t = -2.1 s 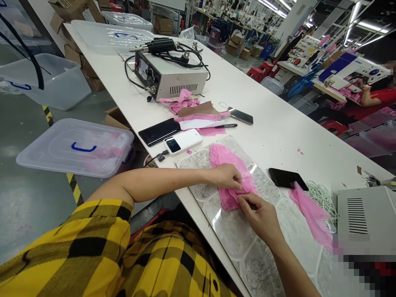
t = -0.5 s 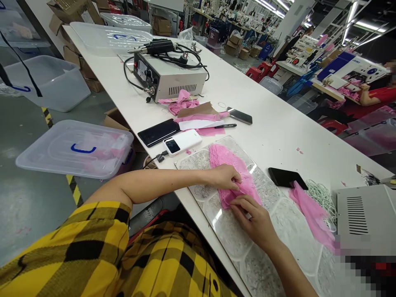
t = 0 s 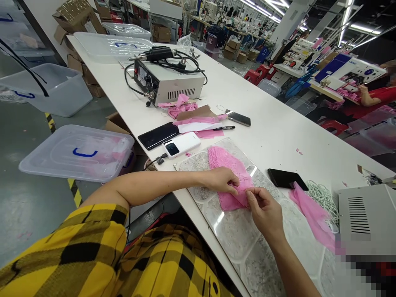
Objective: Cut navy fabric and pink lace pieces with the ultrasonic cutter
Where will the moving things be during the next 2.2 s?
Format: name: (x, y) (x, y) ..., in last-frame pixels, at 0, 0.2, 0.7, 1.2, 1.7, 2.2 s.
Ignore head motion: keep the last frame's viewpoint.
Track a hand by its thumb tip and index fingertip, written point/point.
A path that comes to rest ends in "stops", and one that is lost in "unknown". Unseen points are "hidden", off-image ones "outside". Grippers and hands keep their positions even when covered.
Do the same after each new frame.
right hand: (249, 192)/(247, 194) (232, 211)/(228, 209) (231, 206)/(229, 210) (235, 204)/(235, 209) (245, 193)/(244, 201) (229, 206)/(227, 208)

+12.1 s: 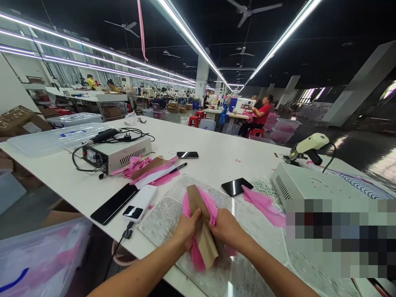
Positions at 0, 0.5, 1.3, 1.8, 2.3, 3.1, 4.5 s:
stack of pink fabric pieces with paper pattern: (202, 224) (201, 216) (194, 215) (195, 219) (199, 229) (174, 257) (186, 267)
right hand: (208, 223)/(207, 224) (210, 213)/(210, 212) (208, 218)/(201, 214) (207, 228)/(199, 214) (204, 247)/(194, 229) (203, 215)/(201, 217) (215, 252)/(210, 249)

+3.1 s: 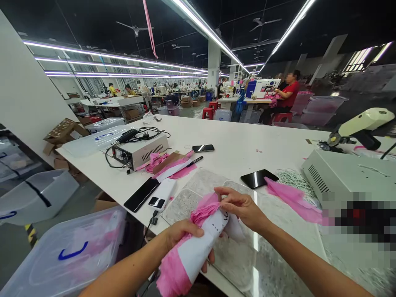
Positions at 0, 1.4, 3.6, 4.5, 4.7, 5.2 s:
stack of pink fabric pieces with paper pattern: (195, 243) (206, 252) (201, 217) (206, 197) (203, 178) (200, 176)
pale rubber band: hidden hidden hidden (240, 218) (208, 219) (202, 207)
left hand: (200, 232)/(221, 241) (193, 262)/(201, 264) (200, 199)/(213, 200) (209, 181)/(211, 181) (207, 172)/(206, 173) (194, 168)/(201, 168)
right hand: (221, 205)/(219, 208) (235, 241)/(229, 238) unknown

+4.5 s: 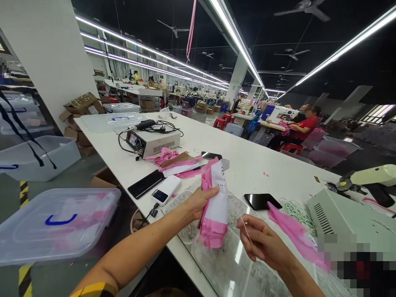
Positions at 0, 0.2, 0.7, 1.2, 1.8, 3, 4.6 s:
stack of pink fabric pieces with paper pattern: (214, 203) (213, 183) (211, 180) (226, 209) (209, 210) (218, 207) (199, 208)
pale rubber band: (247, 233) (212, 225) (208, 212) (218, 211) (231, 210) (219, 233) (224, 198)
left hand: (221, 188)/(221, 188) (220, 179)/(217, 180) (209, 172)/(213, 173) (223, 192)/(229, 195) (219, 215)/(215, 199) (217, 194)/(217, 194) unknown
right hand: (241, 226)/(233, 229) (212, 232)/(207, 223) (205, 220)/(199, 222) (213, 195)/(211, 192) (216, 202)/(211, 190) (207, 227)/(205, 222) (229, 194)/(215, 176)

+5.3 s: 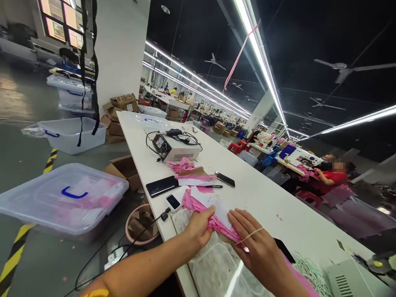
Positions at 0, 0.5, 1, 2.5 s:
stack of pink fabric pieces with paper pattern: (213, 214) (210, 215) (212, 220) (229, 229)
pale rubber band: (250, 235) (231, 241) (232, 233) (230, 239)
left hand: (218, 207)/(215, 204) (217, 210)/(213, 207) (219, 214)/(216, 212) (225, 220)/(216, 207)
right hand: (232, 237)/(227, 217) (232, 253)/(210, 226) (232, 246)/(215, 228) (233, 234)/(232, 213)

